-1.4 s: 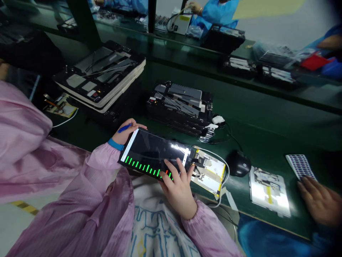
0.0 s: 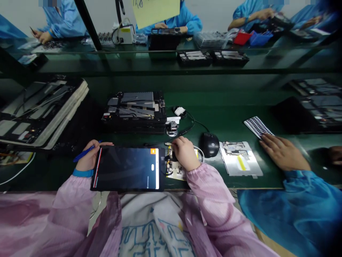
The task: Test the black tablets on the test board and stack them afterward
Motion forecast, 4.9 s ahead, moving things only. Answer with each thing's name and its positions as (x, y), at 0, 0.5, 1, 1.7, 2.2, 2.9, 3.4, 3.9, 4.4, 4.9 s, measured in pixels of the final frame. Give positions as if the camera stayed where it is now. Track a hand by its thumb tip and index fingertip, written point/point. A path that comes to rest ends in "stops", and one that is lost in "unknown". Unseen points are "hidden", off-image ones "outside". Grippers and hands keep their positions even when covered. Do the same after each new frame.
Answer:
right hand: (174, 144)/(172, 145) (175, 143)/(173, 144) (173, 146)/(173, 146) (172, 147)/(173, 147) (171, 147)/(172, 145) (176, 161)/(182, 145) (175, 162)/(179, 149) (183, 164)/(183, 153) (173, 161)/(168, 159) (173, 161)/(168, 159)

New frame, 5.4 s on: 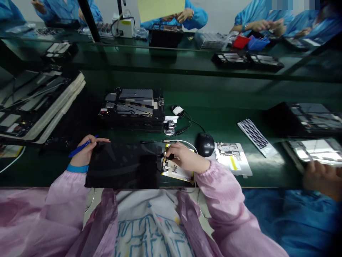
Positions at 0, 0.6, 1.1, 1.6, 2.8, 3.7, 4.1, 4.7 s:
black tablet: (124, 165) (124, 166) (123, 169) (122, 168) (117, 188) (127, 166) stops
blue pen: (81, 148) (82, 148) (78, 152) (77, 153) (21, 217) (83, 179) (75, 204) (125, 182)
left hand: (98, 141)/(94, 143) (98, 142)/(94, 144) (95, 145)/(91, 147) (95, 146)/(90, 148) (50, 196)/(27, 189) (94, 163)/(86, 169) (83, 197)/(107, 185) (144, 181)/(143, 188)
right hand: (173, 160)/(167, 159) (171, 162)/(167, 163) (171, 165)/(168, 163) (170, 166)/(169, 161) (164, 181)/(156, 179) (143, 168)/(140, 155) (156, 139)/(161, 127) (162, 133)/(169, 121)

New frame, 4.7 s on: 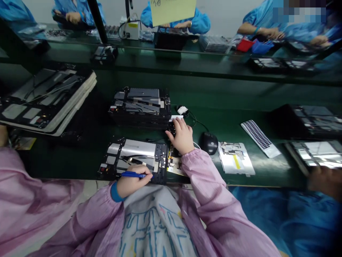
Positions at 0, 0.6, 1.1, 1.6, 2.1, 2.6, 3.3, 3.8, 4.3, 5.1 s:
black tablet: (134, 160) (133, 162) (176, 136) (172, 78) (131, 77) stops
black tablet: (141, 101) (141, 101) (141, 101) (141, 101) (141, 101) (134, 112) (131, 167) (127, 165) (126, 165) (130, 166)
blue pen: (133, 175) (96, 167) (89, 171) (103, 165) (97, 137) (86, 143) (91, 177) (91, 166) (88, 173) (73, 183)
left hand: (151, 174)/(150, 181) (104, 154)/(104, 156) (100, 156)/(105, 156) (116, 151)/(116, 159) (106, 128)/(99, 130) (97, 131)/(93, 135) (100, 165)/(95, 168) (102, 158)/(96, 162) (95, 159)/(89, 164) (88, 164)/(80, 175)
right hand: (168, 130)/(174, 119) (154, 174)/(164, 152) (218, 144)/(220, 130) (194, 80)/(196, 78) (164, 104)/(165, 102) (164, 123)/(168, 112) (150, 174)/(158, 157) (144, 168)/(139, 155) (143, 166)/(138, 161) (147, 175)/(144, 173)

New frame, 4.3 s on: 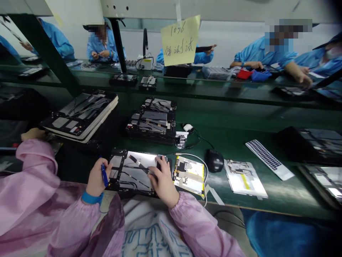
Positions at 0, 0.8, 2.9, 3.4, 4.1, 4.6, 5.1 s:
blue pen: (105, 176) (98, 179) (86, 174) (95, 169) (111, 166) (174, 167) (176, 162)
left hand: (112, 163)/(106, 168) (109, 165)/(103, 173) (111, 168)/(109, 169) (118, 176)/(114, 167) (121, 162)/(113, 163) (184, 163)/(180, 162) (177, 158)/(178, 160)
right hand: (151, 175)/(148, 170) (156, 183)/(153, 180) (179, 170)/(171, 164) (188, 168)/(180, 161) (195, 169)/(191, 167) (189, 170)/(185, 166) (186, 176)/(178, 167)

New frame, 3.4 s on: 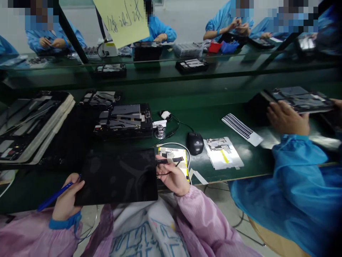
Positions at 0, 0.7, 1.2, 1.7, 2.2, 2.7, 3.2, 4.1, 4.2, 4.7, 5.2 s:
black tablet: (119, 176) (130, 173) stops
blue pen: (56, 196) (78, 186) (151, 166) (156, 159) (156, 159) (156, 159) (157, 159) (155, 155) (154, 156) (154, 157) (157, 166)
left hand: (91, 193)/(85, 184) (91, 177)/(81, 182) (161, 160)/(157, 160) (156, 154)/(157, 156) (158, 156)/(157, 156) (157, 156)/(158, 156) (157, 156)/(158, 158) (155, 150)/(156, 154) (156, 150)/(156, 154) (163, 152)/(160, 154) (164, 163)/(160, 163)
right hand: (164, 165)/(157, 159) (173, 163)/(170, 160) (167, 165)/(163, 162) (168, 170)/(159, 163) (168, 170)/(159, 163) (168, 170)/(159, 162) (168, 168)/(160, 160) (160, 168)/(158, 153) (159, 168)/(158, 153) (173, 167)/(167, 161) (173, 165)/(170, 164)

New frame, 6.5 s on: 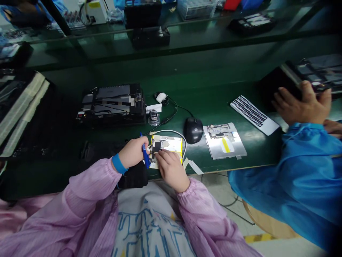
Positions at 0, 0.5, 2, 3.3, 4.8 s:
blue pen: (145, 152) (146, 152) (146, 151) (148, 154) (123, 155)
left hand: (147, 150)/(145, 150) (147, 150)/(146, 150) (148, 150)/(146, 149) (147, 150)/(149, 151) (134, 152)/(127, 151)
right hand: (158, 162)/(153, 154) (157, 162)/(153, 154) (156, 162)/(154, 154) (153, 165)/(154, 153) (147, 171)/(152, 153)

